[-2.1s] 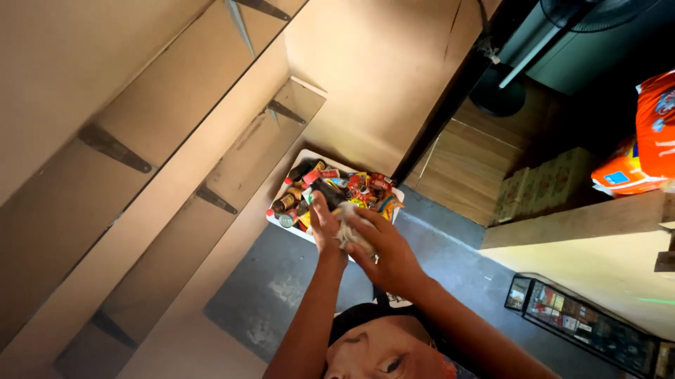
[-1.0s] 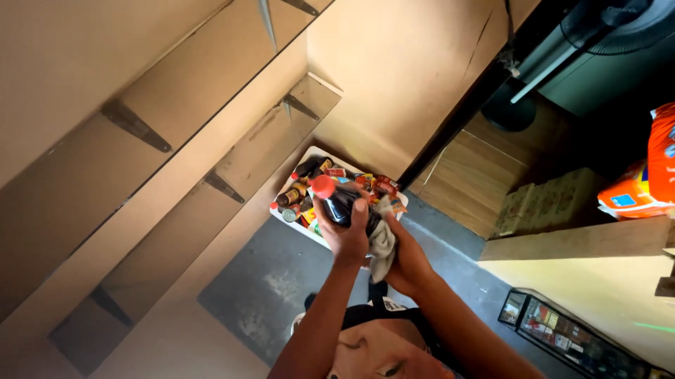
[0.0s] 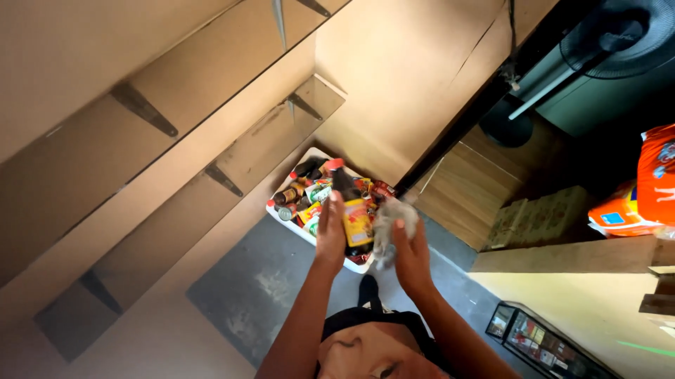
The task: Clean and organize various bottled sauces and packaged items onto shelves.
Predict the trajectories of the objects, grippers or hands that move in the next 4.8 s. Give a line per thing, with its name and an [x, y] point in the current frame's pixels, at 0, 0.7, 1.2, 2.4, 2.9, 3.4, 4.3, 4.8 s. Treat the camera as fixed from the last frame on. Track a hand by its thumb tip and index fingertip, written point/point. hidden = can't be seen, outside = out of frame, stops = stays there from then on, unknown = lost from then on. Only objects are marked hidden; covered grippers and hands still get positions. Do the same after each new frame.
light blue-grey cleaning cloth: [391, 226] [388, 210] [384, 215] [369, 223] [364, 214] [348, 215] [373, 213] [376, 241]
dark sauce bottle, red cap, yellow label: [352, 213] [355, 246] [361, 257] [362, 267] [359, 248] [344, 220] [353, 218] [335, 205]
left hand: [331, 197]/[349, 195] [339, 217]/[382, 235] [386, 265]/[373, 246] [382, 264]/[377, 250] [353, 238]/[346, 217] [331, 220]/[334, 209] [332, 194]/[347, 194] [367, 209]/[329, 187]
right hand: [400, 223]/[394, 209] [378, 184]/[363, 178] [373, 202]/[373, 205] [373, 201]/[365, 199] [361, 210]/[363, 198] [344, 228]/[351, 199] [376, 193]/[357, 194] [378, 214]/[359, 218]

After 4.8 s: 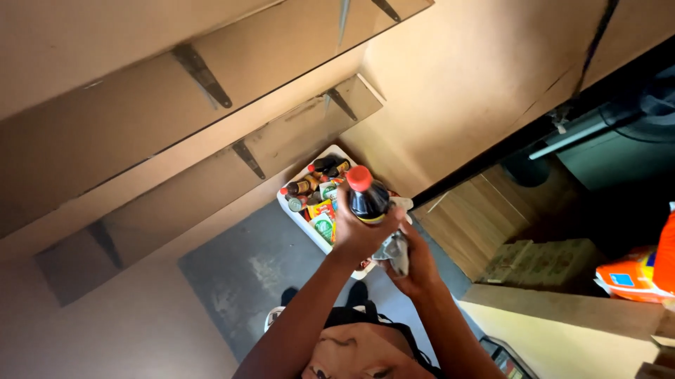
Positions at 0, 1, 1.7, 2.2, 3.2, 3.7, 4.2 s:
light blue-grey cleaning cloth: [395, 246] [392, 208] [413, 223] [421, 238] [401, 235] [390, 254] [344, 201]
dark sauce bottle, red cap, yellow label: [367, 202] [378, 232] [388, 242] [395, 251] [389, 212] [385, 196] [298, 115]
left hand: [400, 213]/[365, 183] [378, 242]/[376, 211] [392, 222]/[400, 241] [385, 219]/[411, 253] [385, 219]/[378, 216] [387, 199]/[367, 179] [314, 123]/[287, 74]
right hand: [404, 220]/[383, 220] [396, 208]/[396, 204] [430, 188]/[400, 185] [433, 187]/[390, 205] [414, 214]/[413, 204] [401, 209]/[401, 188] [310, 161]/[332, 73]

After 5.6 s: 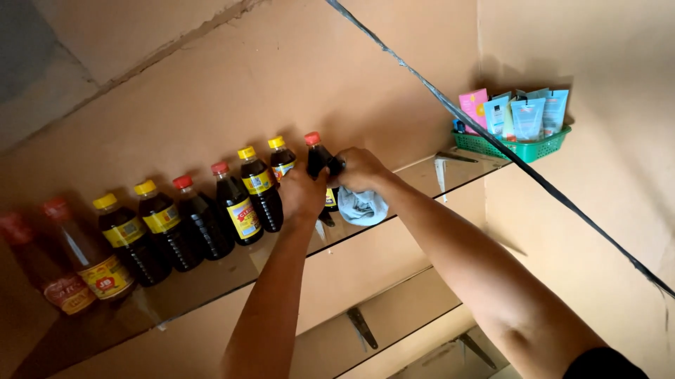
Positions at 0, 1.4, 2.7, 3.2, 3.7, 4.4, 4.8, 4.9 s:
light blue-grey cleaning cloth: [362, 204] [474, 362] outside outside outside outside outside outside
left hand: [327, 170]/[309, 173] [462, 362]/[446, 330] outside outside outside outside outside outside
right hand: [329, 188]/[336, 176] [430, 306]/[430, 291] outside outside outside outside outside outside

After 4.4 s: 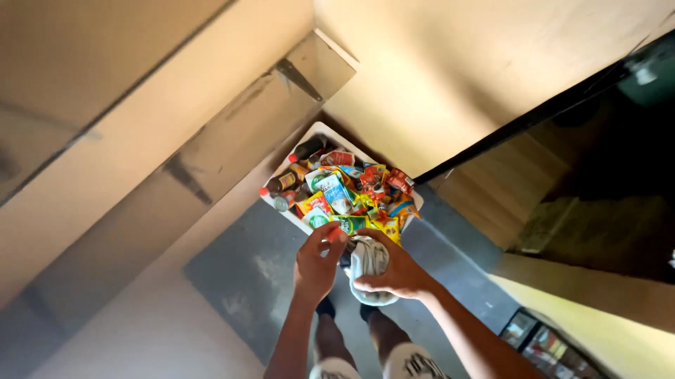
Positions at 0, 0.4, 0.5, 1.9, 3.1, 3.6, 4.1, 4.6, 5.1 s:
light blue-grey cleaning cloth: [370, 270] [355, 300] [358, 297] [359, 281] [377, 320] [370, 305] [347, 282] [374, 283] [378, 273]
dark sauce bottle, red cap, yellow label: [349, 253] [336, 291] [349, 303] [355, 350] [311, 346] [295, 323] [354, 324] [363, 358] outside
left hand: [345, 237]/[338, 225] [324, 286]/[341, 266] [334, 288]/[349, 278] [385, 352]/[334, 298] [356, 318]/[295, 284] [303, 301]/[301, 263] [332, 287]/[355, 273] [344, 316]/[385, 314] [331, 330]/[381, 334]
right hand: [357, 290]/[353, 234] [348, 298]/[357, 262] [353, 289]/[356, 266] [354, 285]/[369, 237] [370, 279]/[345, 275] [357, 296]/[356, 288] [333, 291]/[355, 235] [366, 252]/[336, 246] [353, 250]/[334, 251]

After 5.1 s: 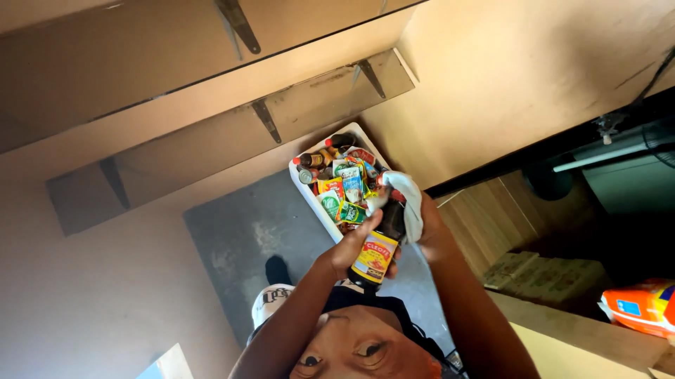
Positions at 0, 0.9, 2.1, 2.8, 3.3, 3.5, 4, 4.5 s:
light blue-grey cleaning cloth: [407, 202] [378, 242] [374, 195] [388, 202] [385, 202] [373, 238] [364, 260] [379, 241]
dark sauce bottle, red cap, yellow label: [380, 244] [359, 195] [381, 233] [381, 237] [372, 222] [356, 193] [363, 196] [373, 197]
left hand: [376, 212]/[397, 236] [354, 188]/[338, 181] [374, 210]/[377, 212] [376, 217]/[374, 218] [375, 218]/[372, 202] [364, 196]/[343, 185] [376, 202]/[352, 186] [355, 197]/[356, 184]
right hand: [400, 180]/[383, 182] [372, 232]/[371, 212] [391, 188]/[379, 189] [387, 182]/[387, 173] [389, 177]/[381, 179] [388, 200]/[370, 196] [373, 212]/[356, 216] [398, 193]/[383, 192]

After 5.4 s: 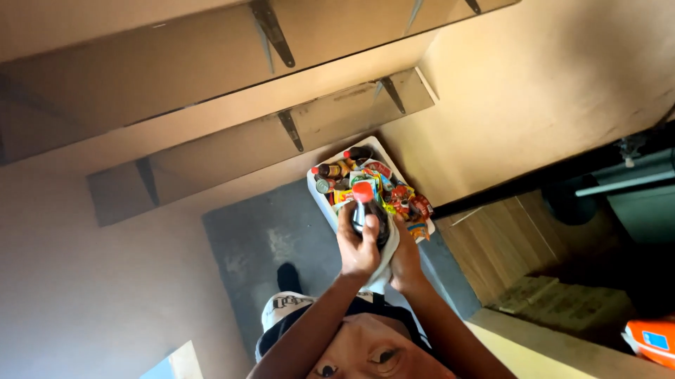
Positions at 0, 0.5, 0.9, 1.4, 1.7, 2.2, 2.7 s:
light blue-grey cleaning cloth: [385, 258] [373, 259] [385, 210] [448, 174] outside outside outside
dark sauce bottle, red cap, yellow label: [369, 219] [380, 208] [367, 190] outside hidden hidden hidden
left hand: [373, 219]/[360, 202] [399, 214]/[380, 187] [388, 189]/[376, 163] outside unknown
right hand: [399, 220]/[378, 215] [381, 266]/[377, 255] [390, 214]/[387, 196] [443, 93]/[497, 34] unknown

